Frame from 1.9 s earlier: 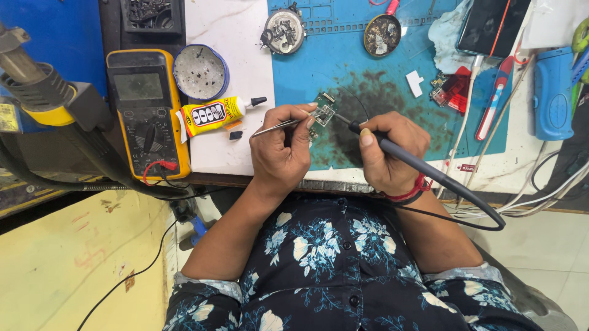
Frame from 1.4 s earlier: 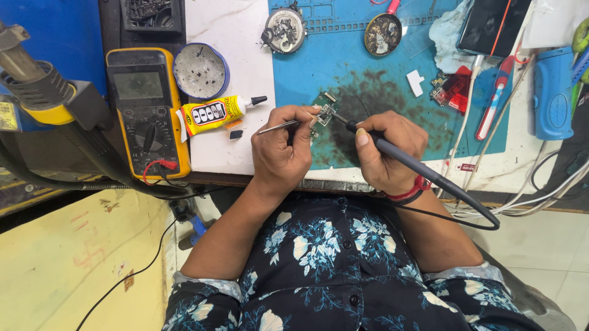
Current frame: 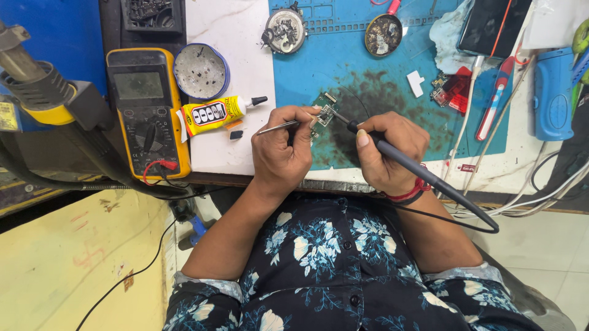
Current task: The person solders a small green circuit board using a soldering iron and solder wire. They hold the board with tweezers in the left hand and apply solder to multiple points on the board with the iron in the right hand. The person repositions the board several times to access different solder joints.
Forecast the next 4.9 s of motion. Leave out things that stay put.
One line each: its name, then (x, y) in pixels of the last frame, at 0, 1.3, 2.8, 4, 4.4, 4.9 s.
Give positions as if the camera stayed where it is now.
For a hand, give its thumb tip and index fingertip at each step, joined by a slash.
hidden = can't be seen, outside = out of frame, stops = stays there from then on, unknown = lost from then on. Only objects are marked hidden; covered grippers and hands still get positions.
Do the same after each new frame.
small green circuit board: hidden (320, 120) (320, 119) (328, 135) stops
right hand: (361, 129)/(365, 129) (360, 131)/(363, 130) (359, 128)/(363, 129) (359, 123)/(369, 102) (367, 136)/(371, 138) (361, 135)/(366, 136)

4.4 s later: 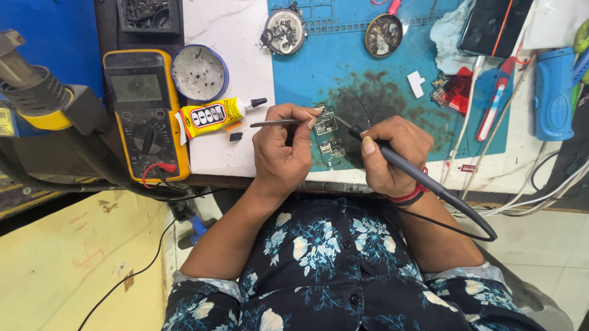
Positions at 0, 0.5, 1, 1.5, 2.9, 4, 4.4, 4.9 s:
black soldering iron: (391, 155) (386, 155) (385, 155) (386, 155) (397, 142) (388, 146) stops
right hand: (367, 137)/(371, 138) (361, 136)/(366, 136) (361, 136)/(366, 137) (361, 134)/(366, 135) (367, 125)/(374, 124) (359, 127)/(364, 131) stops

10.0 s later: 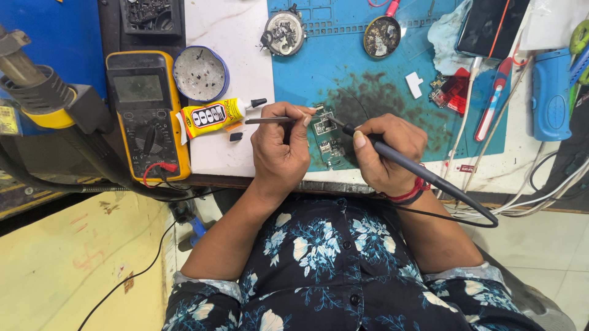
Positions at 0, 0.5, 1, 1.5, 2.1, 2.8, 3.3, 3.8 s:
black soldering iron: (387, 151) (387, 150) (387, 150) (387, 152) (390, 149) (356, 139) (381, 140) (378, 166)
small green circuit board: (326, 138) (326, 137) (326, 137) (325, 137) (326, 137) (333, 121) (339, 110) (339, 110)
right hand: (357, 130)/(362, 133) (357, 130)/(363, 133) (358, 131)/(364, 134) (358, 133)/(364, 135) (362, 128)/(367, 130) (346, 129)/(343, 105) (352, 131)/(378, 103) (349, 142)/(352, 141)

